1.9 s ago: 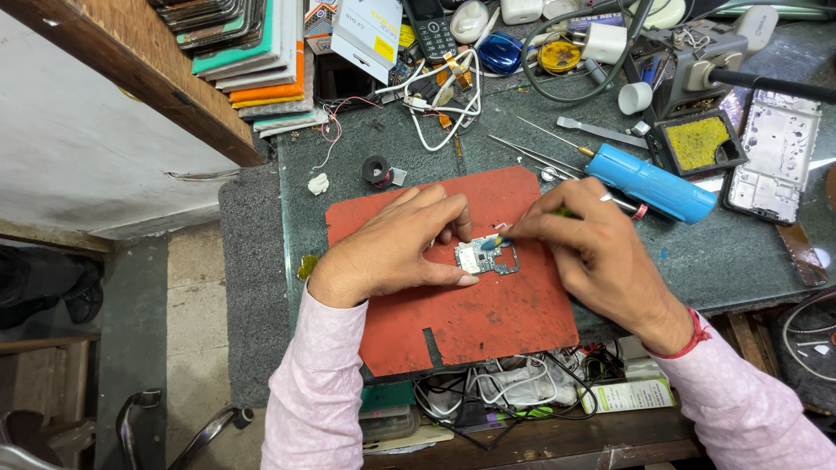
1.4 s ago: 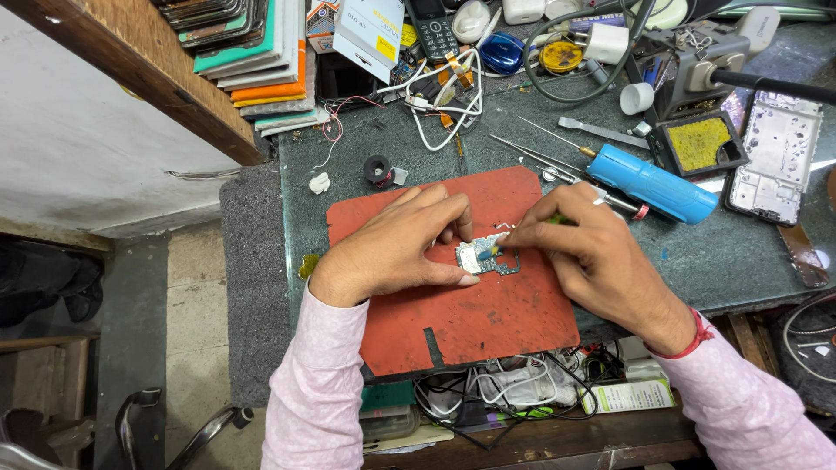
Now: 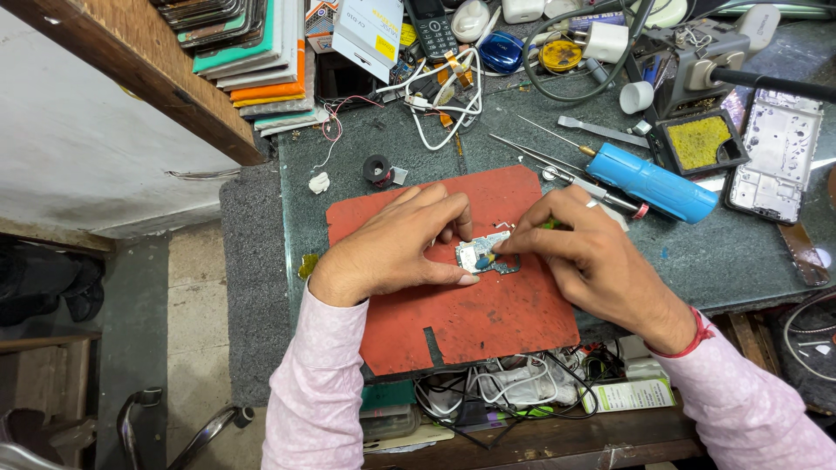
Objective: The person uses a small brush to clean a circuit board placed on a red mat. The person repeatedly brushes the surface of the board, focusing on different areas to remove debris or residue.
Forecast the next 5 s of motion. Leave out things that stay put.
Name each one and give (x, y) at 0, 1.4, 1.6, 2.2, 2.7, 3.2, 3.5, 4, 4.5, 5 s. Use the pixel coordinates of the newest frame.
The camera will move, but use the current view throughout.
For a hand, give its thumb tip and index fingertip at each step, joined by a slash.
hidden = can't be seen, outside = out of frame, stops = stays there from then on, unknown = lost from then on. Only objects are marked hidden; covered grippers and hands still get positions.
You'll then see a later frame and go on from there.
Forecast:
small yellow-green brush with blue bristles: (490, 258) (498, 240) (499, 238) (499, 237) (499, 237) (493, 246) (491, 247) (493, 243) (497, 236) (499, 231)

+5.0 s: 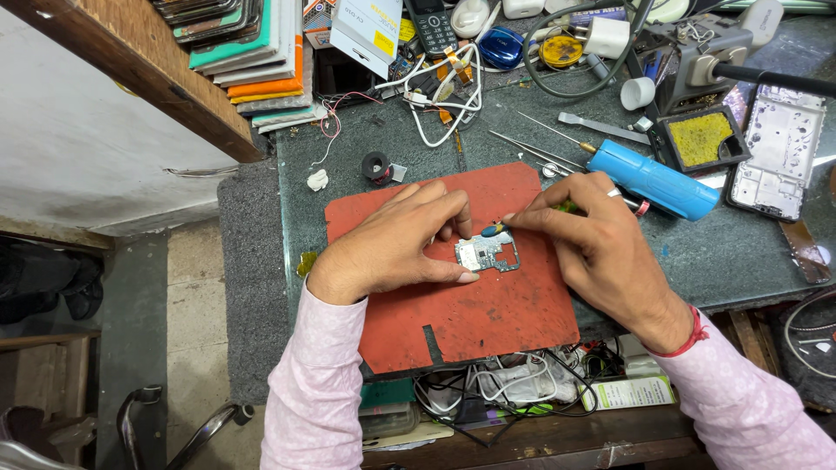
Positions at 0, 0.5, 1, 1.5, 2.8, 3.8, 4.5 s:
small yellow-green brush with blue bristles: (499, 228) (500, 229) (499, 233) (494, 243) (492, 250) (498, 238) (497, 242)
right hand: (553, 235)/(512, 223) (554, 234)/(513, 222) (556, 234)/(513, 224) (553, 240)/(512, 231) stops

